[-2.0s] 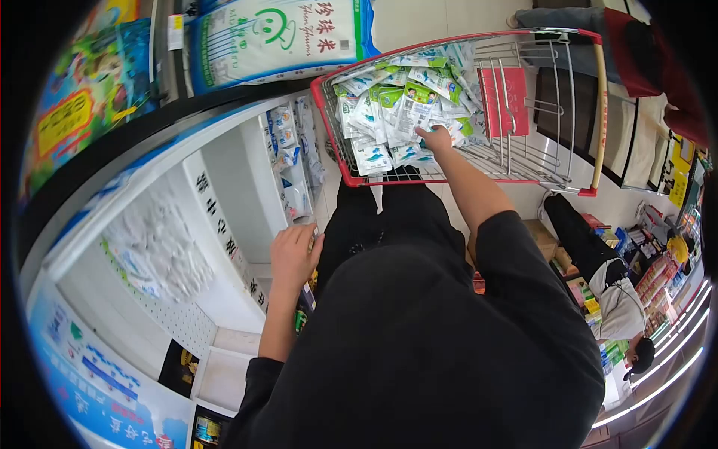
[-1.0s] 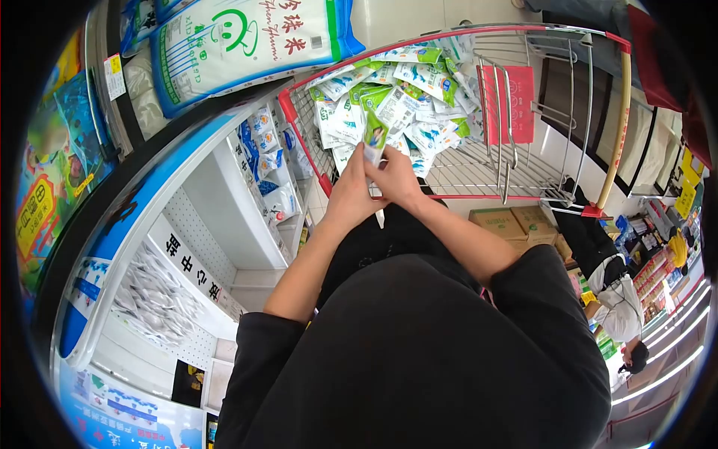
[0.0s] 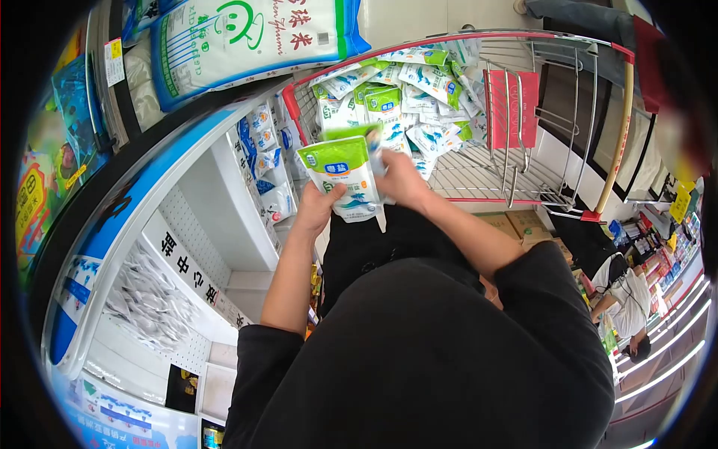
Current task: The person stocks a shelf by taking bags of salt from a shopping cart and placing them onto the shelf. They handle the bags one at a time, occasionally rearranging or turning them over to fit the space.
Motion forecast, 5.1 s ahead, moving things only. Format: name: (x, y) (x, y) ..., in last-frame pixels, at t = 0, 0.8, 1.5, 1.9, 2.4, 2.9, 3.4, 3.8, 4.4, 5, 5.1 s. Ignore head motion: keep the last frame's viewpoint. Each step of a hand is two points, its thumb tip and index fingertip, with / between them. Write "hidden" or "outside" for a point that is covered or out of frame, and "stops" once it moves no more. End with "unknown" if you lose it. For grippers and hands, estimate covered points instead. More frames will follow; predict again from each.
green and white salt bag: (342, 180) (313, 209) (313, 401) outside (90, 327) (87, 312) (87, 307) (84, 299) (90, 337) stops
green and white salt bag: (368, 152) (341, 196) (378, 365) (345, 323) (353, 315) (342, 331) (285, 359) (249, 402) (252, 429) (162, 430) (138, 417)
green and white salt bag: hidden (413, 112) hidden hidden hidden hidden hidden hidden hidden (268, 367) (268, 363)
left hand: (343, 187)/(342, 173) (312, 218)/(309, 197) (314, 415)/(316, 390) outside/(224, 441) (90, 354)/(87, 336) (97, 319)/(75, 310) (99, 311)/(73, 307) (97, 304)/(71, 301) (271, 408)/(228, 397) (149, 411)/(133, 401) (130, 397)/(119, 390)
right hand: (365, 176)/(373, 166) (419, 104)/(422, 100) (387, 361)/(311, 328) (355, 322)/(333, 283) (367, 310)/(346, 277) (362, 324)/(337, 290) (299, 350)/(276, 316) (255, 393)/(231, 358) (253, 397)/(236, 369) (254, 379)/(243, 351) (253, 374)/(242, 346)

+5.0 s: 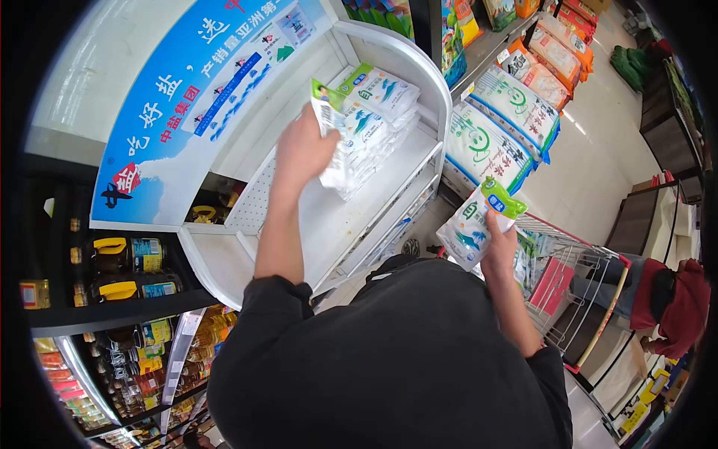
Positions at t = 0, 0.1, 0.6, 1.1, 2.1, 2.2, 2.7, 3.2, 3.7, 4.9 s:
green and white salt bag: (330, 137) (318, 109) (361, 117) (357, 109) stops
green and white salt bag: (480, 224) (477, 225) (480, 226) (476, 224) (459, 211) (456, 216) (444, 205) (449, 180) (338, 131) (325, 142)
left hand: (344, 129)/(330, 111) (333, 110)/(315, 97) (367, 159)/(355, 117) (380, 133)/(349, 114) (448, 181)/(446, 160) (455, 191)/(456, 182) (430, 179)/(431, 177) (419, 150)/(426, 155) (294, 112)/(302, 111) (363, 144)/(323, 116)
right hand: (490, 212)/(489, 205) (486, 213)/(486, 205) (489, 214)/(487, 208) (484, 214)/(483, 206) (471, 194)/(462, 189) (465, 200)/(457, 195) (452, 228)/(453, 217) (474, 212)/(474, 201) (479, 208)/(477, 205) unknown

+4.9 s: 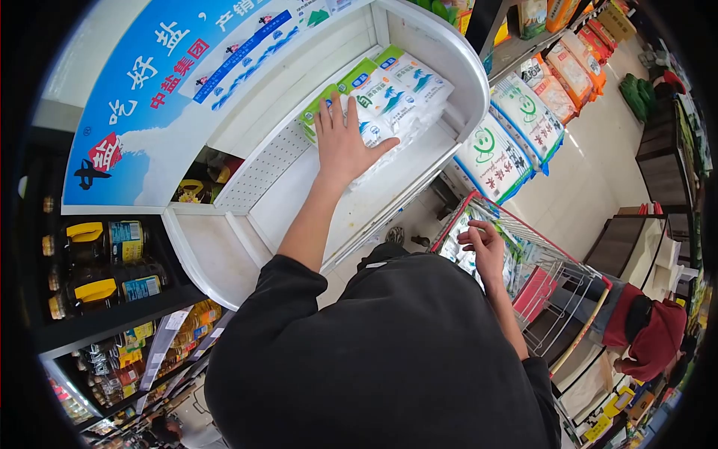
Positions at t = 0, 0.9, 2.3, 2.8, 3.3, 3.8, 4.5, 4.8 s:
green and white salt bag: hidden hidden hidden (476, 253) (511, 226) (484, 266) (443, 141) (407, 70)
green and white salt bag: hidden hidden hidden (478, 257) (513, 228) (494, 267) (490, 252) (492, 246)
green and white salt bag: hidden hidden hidden (483, 258) (518, 234) (505, 272) (517, 258) (513, 257)
left hand: (390, 137)/(348, 97) (389, 130)/(337, 90) (442, 271)/(441, 262) (453, 260)/(450, 252) (517, 244)/(512, 220) (499, 263)/(509, 255) (418, 126)/(422, 120) (384, 57)/(383, 65)

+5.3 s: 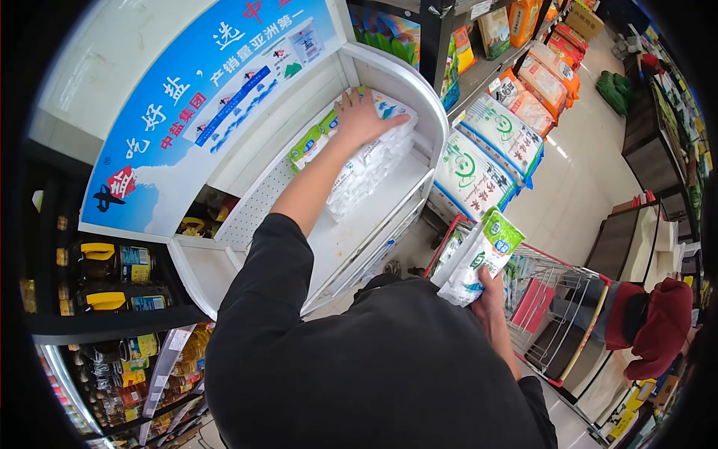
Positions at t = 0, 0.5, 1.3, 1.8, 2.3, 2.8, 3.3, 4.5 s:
green and white salt bag: (461, 251) (462, 250) (456, 247) (454, 243) (449, 230) (421, 216) (343, 138) (339, 134)
green and white salt bag: (484, 259) (485, 257) (478, 254) (476, 249) (475, 242) (457, 249) (456, 255) (401, 218)
left hand: (404, 122)/(364, 87) (401, 124)/(360, 85) (404, 129)/(367, 85) (412, 138)/(390, 95) (448, 180)/(443, 160) (413, 203)/(418, 198) (340, 135)/(317, 128) (396, 194)/(395, 187)
right hand: (483, 267)/(481, 250) (485, 265)/(482, 249) (480, 261)/(476, 245) (475, 257)/(472, 241) (473, 253)/(470, 234) (454, 260)/(452, 243) (455, 263)/(452, 248) (423, 255)/(419, 246)

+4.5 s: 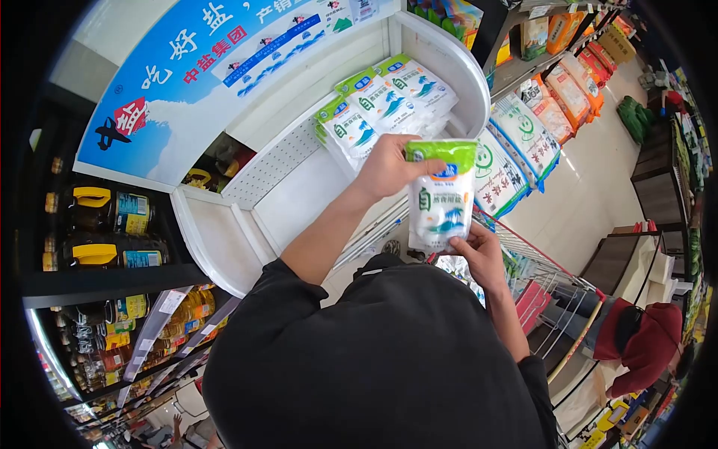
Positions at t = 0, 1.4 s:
green and white salt bag: (440, 195) (350, 121)
left hand: (443, 169)/(440, 162) (390, 134)/(358, 93)
right hand: (454, 237)/(449, 227) (468, 234)/(465, 226)

